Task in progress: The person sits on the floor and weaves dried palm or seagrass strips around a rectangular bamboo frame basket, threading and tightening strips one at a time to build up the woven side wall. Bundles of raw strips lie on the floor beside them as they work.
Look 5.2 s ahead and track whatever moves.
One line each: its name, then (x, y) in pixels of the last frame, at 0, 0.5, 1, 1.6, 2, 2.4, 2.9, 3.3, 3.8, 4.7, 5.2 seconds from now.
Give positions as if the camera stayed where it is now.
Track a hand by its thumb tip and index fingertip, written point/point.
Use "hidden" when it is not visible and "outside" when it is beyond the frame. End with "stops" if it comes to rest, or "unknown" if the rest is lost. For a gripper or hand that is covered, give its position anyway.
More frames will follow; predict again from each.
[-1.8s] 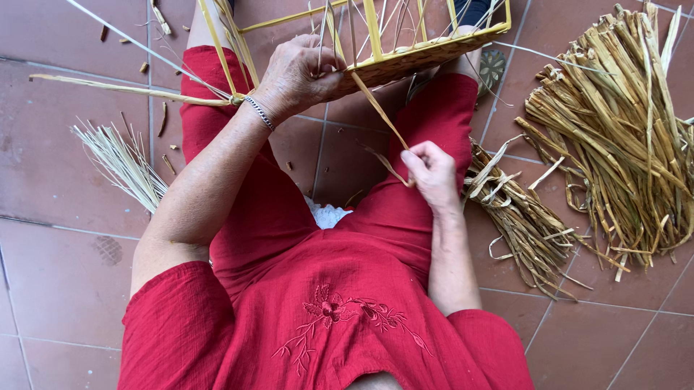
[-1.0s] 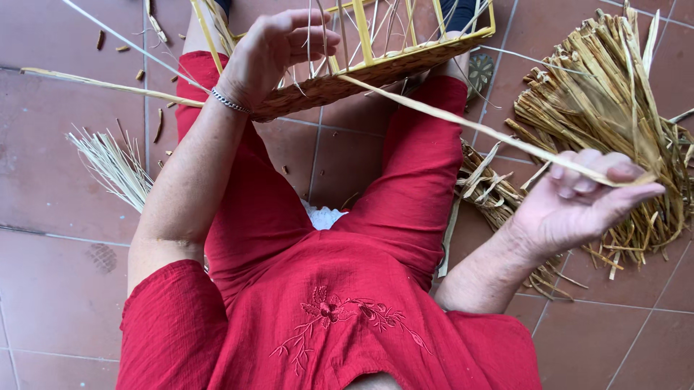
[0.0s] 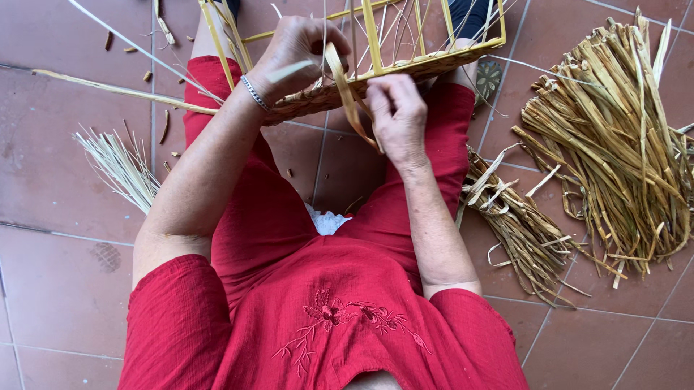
flat tan dried weaving strip: (356, 119) (356, 118) (328, 99) (392, 132) (426, 155) (405, 132) (412, 112) (429, 149) (500, 158) (372, 106) (343, 127)
left hand: (345, 61)/(344, 50) (350, 78)/(345, 63) (345, 82)/(340, 68) (347, 76)/(348, 68) (323, 82)/(342, 57) (344, 77)/(347, 49) (343, 91)/(338, 81) (336, 81)/(345, 60) (354, 52)/(359, 38) (339, 48)/(334, 43) (345, 73)/(342, 62)
right hand: (372, 86)/(372, 82) (352, 98)/(356, 91) (343, 93)/(353, 88) (436, 182)/(440, 184) (488, 207)/(497, 207) (394, 127)/(397, 112) (395, 102)/(405, 111) (432, 150)/(433, 151) (597, 240)/(591, 216) (385, 88)/(375, 92) (360, 100)/(367, 96)

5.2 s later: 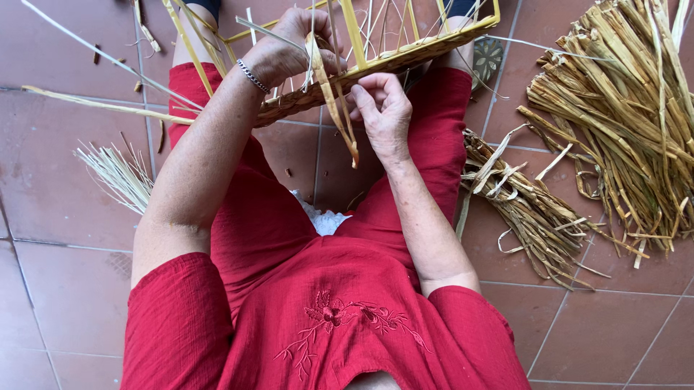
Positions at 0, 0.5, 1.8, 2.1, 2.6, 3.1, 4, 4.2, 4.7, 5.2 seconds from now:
rectangular yellow basket frame with woven panel: (358, 50) (355, 51) (353, 48) (351, 47) (356, 47) (357, 29) (362, 25) (361, 15) outside (355, 17)
flat tan dried weaving strip: (338, 117) (342, 110) (437, 117) (412, 101) (411, 109) (450, 99) stops
left hand: (337, 61)/(334, 49) (348, 73)/(341, 59) (333, 78)/(343, 66) (346, 62)/(340, 59) (344, 61)/(337, 58) (307, 95)/(305, 72) (310, 95)/(311, 81) (299, 85)/(300, 71) (203, 7)/outside outside
right hand: (355, 87)/(362, 82) (355, 79)/(367, 82) (517, 164)/(530, 149) (389, 89)/(393, 82) (384, 97)/(400, 107) (376, 7)/(381, 16) outside/(384, 8) (384, 19)/(392, 21) (363, 14)/(380, 23) (369, 50)/(380, 57)

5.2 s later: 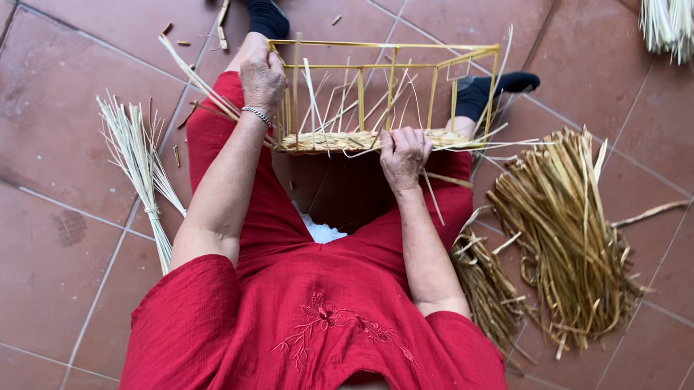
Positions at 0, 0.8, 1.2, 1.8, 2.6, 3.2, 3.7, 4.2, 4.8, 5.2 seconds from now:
rectangular yellow basket frame with woven panel: (380, 106) (360, 120) (361, 112) (371, 106) (381, 109) (385, 105) (386, 106) stops
flat tan dried weaving strip: (447, 179) (447, 179) (447, 179) (447, 179) (394, 188) (464, 218) (395, 192) (373, 146) (373, 137) (376, 132)
left hand: (274, 37)/(274, 42) (240, 34)/(251, 39) (255, 86)/(262, 83) (264, 63)/(259, 73) (308, 119)/(312, 105) (374, 67)/(381, 76) (373, 130)/(387, 98) (370, 108)/(377, 101) (375, 126)/(376, 113) (374, 127)/(379, 115)
right hand: (382, 131)/(389, 140) (354, 143)/(360, 154) (359, 126)/(367, 127) (376, 118)/(384, 111) (374, 178)/(379, 185) (501, 285)/(500, 256) (396, 158)/(386, 179) (373, 148)/(372, 145) (371, 133)/(371, 141) (372, 132)/(379, 139)

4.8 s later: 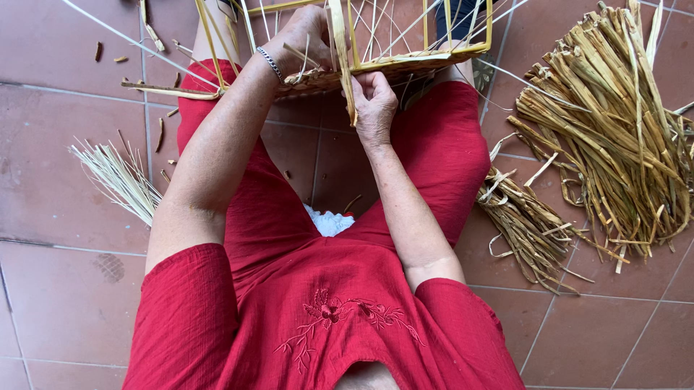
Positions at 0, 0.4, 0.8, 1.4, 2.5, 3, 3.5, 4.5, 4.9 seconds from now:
flat tan dried weaving strip: (347, 81) (349, 74) (360, 59) (347, 94) (399, 113) (484, 95) (391, 144) (337, 110) (359, 115)
left hand: (350, 65)/(347, 48) (349, 66)/(352, 50) (351, 53)/(347, 49) (318, 70)/(335, 41) (336, 64)/(335, 61) (319, 57)/(337, 32) (350, 54)/(343, 19) (350, 62)/(347, 43) (352, 61)/(347, 49)
right hand: (349, 74)/(353, 83) (349, 73)/(360, 78) (350, 81)/(359, 81) (342, 119)/(350, 94) (409, 112)/(408, 116) (545, 146)/(542, 123) (392, 101)/(387, 125) (354, 82)/(356, 80) (351, 73)/(360, 78)

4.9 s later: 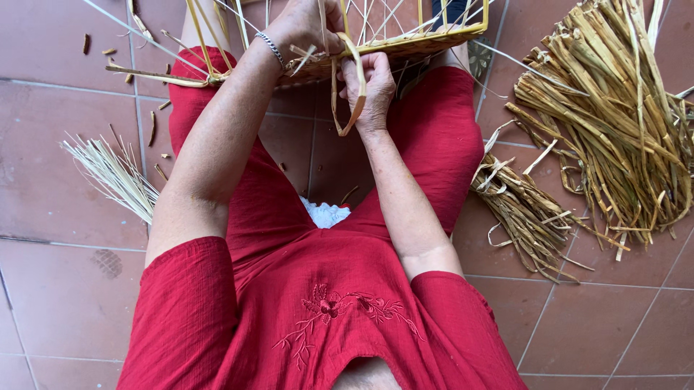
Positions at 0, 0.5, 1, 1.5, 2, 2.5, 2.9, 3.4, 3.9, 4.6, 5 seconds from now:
rectangular yellow basket frame with woven panel: (352, 30) (353, 30) (350, 33) (349, 30) (352, 36) (352, 32) (348, 30) (348, 36) (352, 43) stops
flat tan dried weaving strip: (356, 103) (337, 97) (355, 94) (342, 71) (392, 84) (422, 98) (446, 91) (386, 145) (378, 112) (408, 109) (410, 102)
left hand: (347, 47)/(342, 34) (346, 47)/(340, 39) (342, 46)/(343, 38) (319, 69)/(336, 34) (336, 70)/(330, 46) (340, 64)/(334, 56) (345, 54)/(332, 51) (332, 24)/(333, 11) (359, 30)/(359, 25) (356, 59)/(357, 55) (359, 59)/(361, 51)
right hand: (347, 60)/(356, 65) (345, 63)/(355, 61) (370, 138)/(374, 133) (337, 82)/(340, 69) (402, 87)/(409, 95) (447, 98)/(439, 92) (494, 107)/(476, 94) (381, 104)/(374, 125) (377, 62)/(364, 74) (355, 69)/(361, 74) (352, 62)/(362, 66)

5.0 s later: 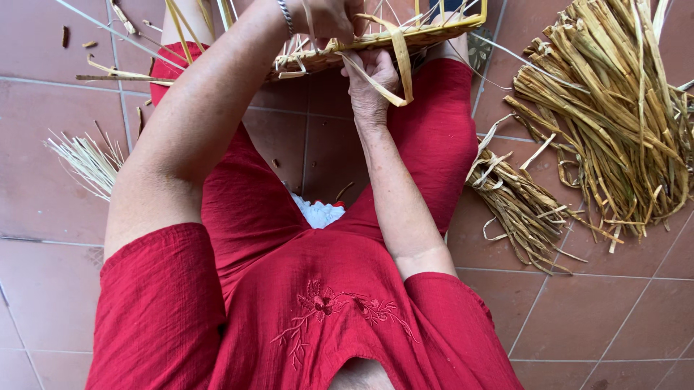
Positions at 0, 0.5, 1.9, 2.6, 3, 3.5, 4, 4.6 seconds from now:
rectangular yellow basket frame with woven panel: (345, 24) (345, 23) (341, 9) (333, 14) (318, 23) (310, 16) (323, 17) (326, 30)
flat tan dried weaving strip: (406, 89) (410, 90) (341, 76) (370, 76) (419, 87) (434, 137) (350, 99) (348, 90)
left hand: (352, 43)/(355, 35) (350, 37)/(349, 31) (325, 55)/(309, 29) (330, 33)/(305, 25) (247, 84)/(231, 59) (244, 83)/(244, 76) (318, 10)/outside (331, 16)/(336, 18)
right hand: (345, 47)/(356, 51) (348, 59)/(362, 53) (346, 48)/(346, 55) (376, 81)/(377, 89) (455, 100)/(448, 84) (491, 124)/(468, 116) (350, 38)/(343, 61) (350, 67)/(351, 70)

